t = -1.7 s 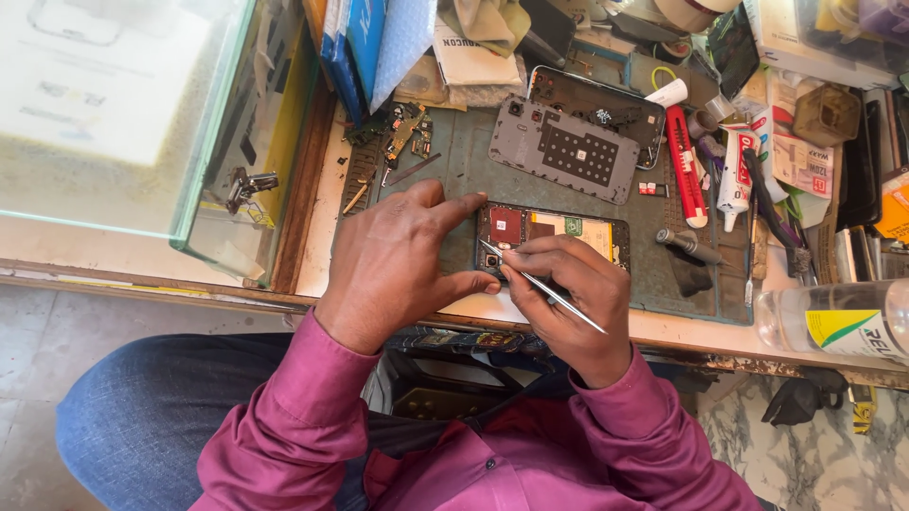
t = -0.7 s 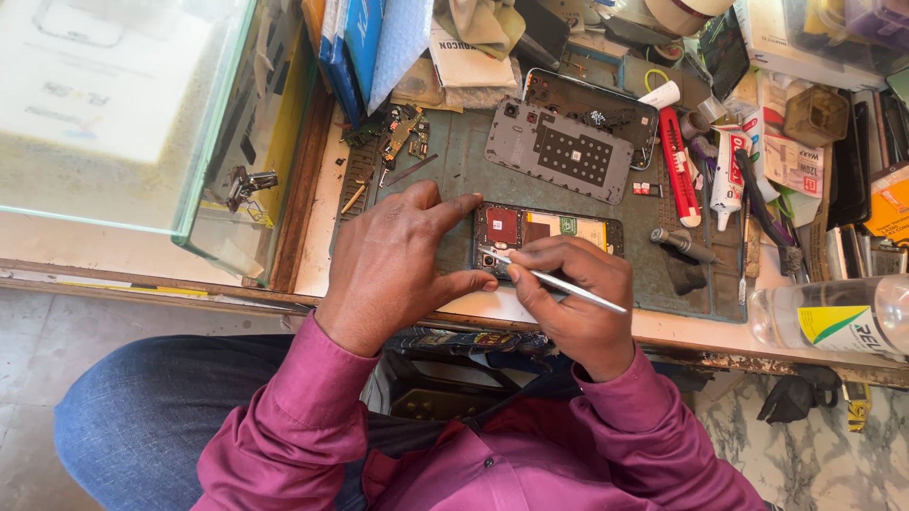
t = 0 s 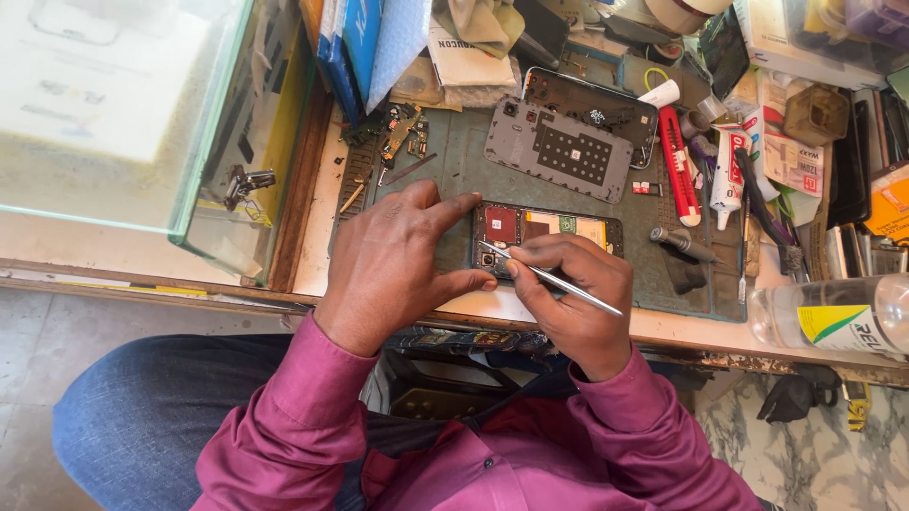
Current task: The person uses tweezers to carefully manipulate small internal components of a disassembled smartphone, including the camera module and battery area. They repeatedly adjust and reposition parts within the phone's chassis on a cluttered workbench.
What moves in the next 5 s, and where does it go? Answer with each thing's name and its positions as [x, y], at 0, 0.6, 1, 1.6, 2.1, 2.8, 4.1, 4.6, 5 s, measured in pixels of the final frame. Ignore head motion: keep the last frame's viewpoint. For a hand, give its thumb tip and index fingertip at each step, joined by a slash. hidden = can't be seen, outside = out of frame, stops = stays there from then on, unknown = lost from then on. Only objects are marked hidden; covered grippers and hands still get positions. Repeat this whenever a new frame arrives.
metal tweezers: [551, 278] [526, 291] [540, 291] [529, 295] [546, 288] [523, 293] [540, 287] [537, 288] [528, 288]

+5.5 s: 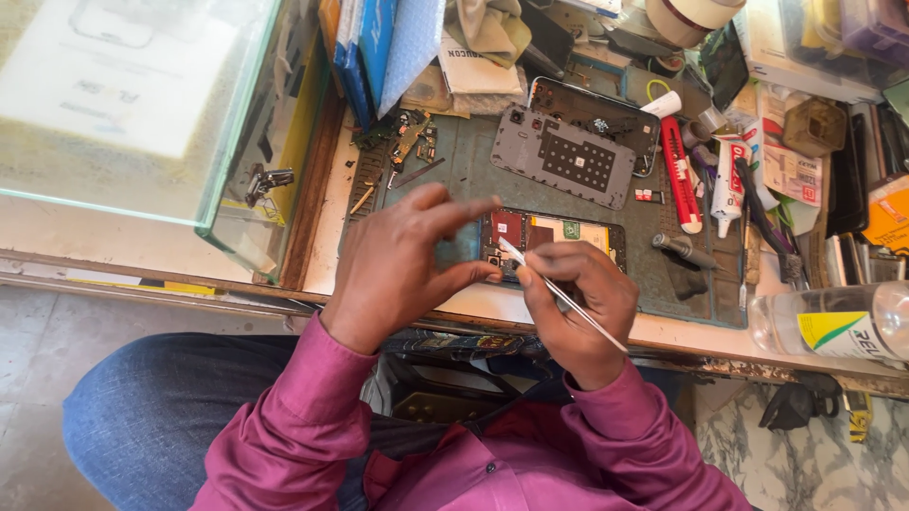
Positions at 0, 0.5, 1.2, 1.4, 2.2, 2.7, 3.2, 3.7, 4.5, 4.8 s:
metal tweezers: [562, 295] [647, 285] [552, 266] [541, 281] [540, 276] [536, 274] [538, 275] [536, 276] [537, 274] [543, 271]
left hand: [496, 278]/[491, 203] [506, 373]/[463, 342] [496, 274]/[476, 190] [497, 278]/[485, 198] stops
right hand: [521, 270]/[535, 265] [634, 273]/[612, 260] [519, 255]/[529, 237] [514, 264]/[525, 254] [516, 260]/[526, 253] [513, 259]/[525, 251] [512, 259]/[528, 255] [512, 257]/[525, 251] [512, 257]/[522, 247] [519, 254]/[527, 243]

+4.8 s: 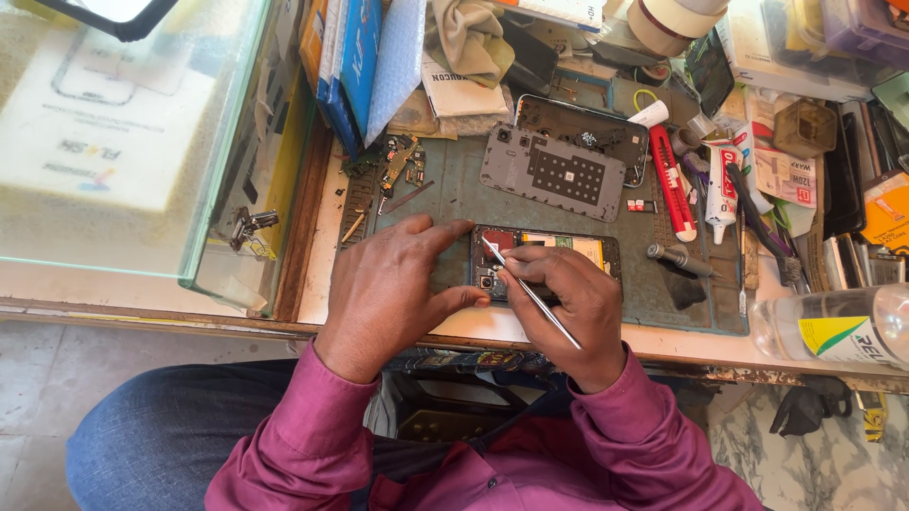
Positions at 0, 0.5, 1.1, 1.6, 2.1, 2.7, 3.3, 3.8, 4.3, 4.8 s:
metal tweezers: [531, 292] [528, 292] [565, 296] [592, 353] [588, 312] [547, 297] [531, 267] [539, 275] [537, 270] [525, 277]
left hand: [484, 305]/[466, 225] [483, 304]/[466, 223] [485, 309]/[464, 228] [502, 330]/[497, 276] [476, 440]/[469, 377] [496, 319]/[457, 226] [494, 303]/[459, 220] [494, 301]/[461, 223] stops
right hand: [506, 276]/[514, 265] [501, 278]/[508, 267] [531, 281]/[539, 272] [554, 355]/[560, 332] [557, 313]/[559, 286] [514, 295]/[522, 282] [504, 258]/[514, 249] [506, 257]/[515, 253] [508, 257]/[515, 245] [500, 259]/[512, 254]

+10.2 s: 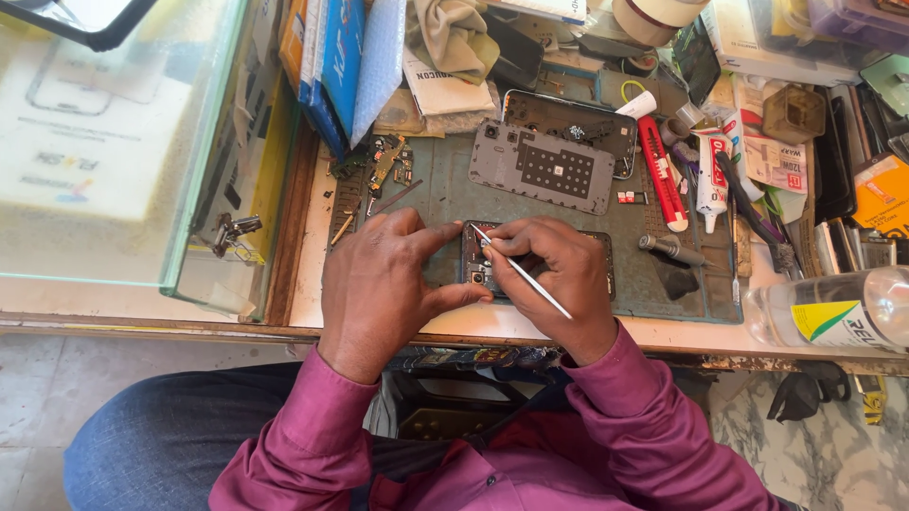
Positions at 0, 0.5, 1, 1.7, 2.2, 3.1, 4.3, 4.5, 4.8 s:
metal tweezers: [521, 271] [518, 275] [515, 277] [518, 271] [523, 267] [526, 268] [698, 283] [690, 308] [662, 331]
left hand: [486, 302]/[456, 229] [485, 300]/[457, 228] [484, 299]/[455, 225] [484, 302]/[457, 226] [486, 301]/[457, 227] [485, 303]/[454, 229] [494, 389]/[453, 336] [499, 309]/[480, 235] [543, 312]/[533, 218]
right hand: [494, 253]/[502, 249] [495, 257]/[502, 247] [490, 255]/[505, 250] [490, 257]/[499, 250] [495, 250]/[504, 244] [493, 249]/[503, 239] [681, 263]/[685, 246] [661, 281]/[676, 259] [630, 313]/[642, 298]

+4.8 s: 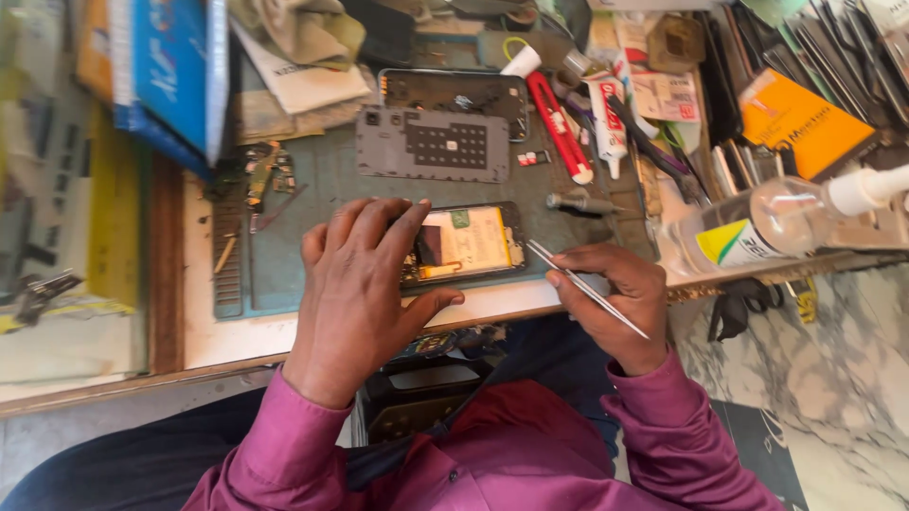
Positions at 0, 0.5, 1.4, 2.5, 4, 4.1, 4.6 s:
metal tweezers: [588, 290] [595, 298] [615, 271] [606, 267] [598, 269] [591, 270] [606, 264]
left hand: [455, 299]/[420, 203] [453, 280]/[428, 191] [443, 303]/[443, 188] [448, 304]/[436, 187] stops

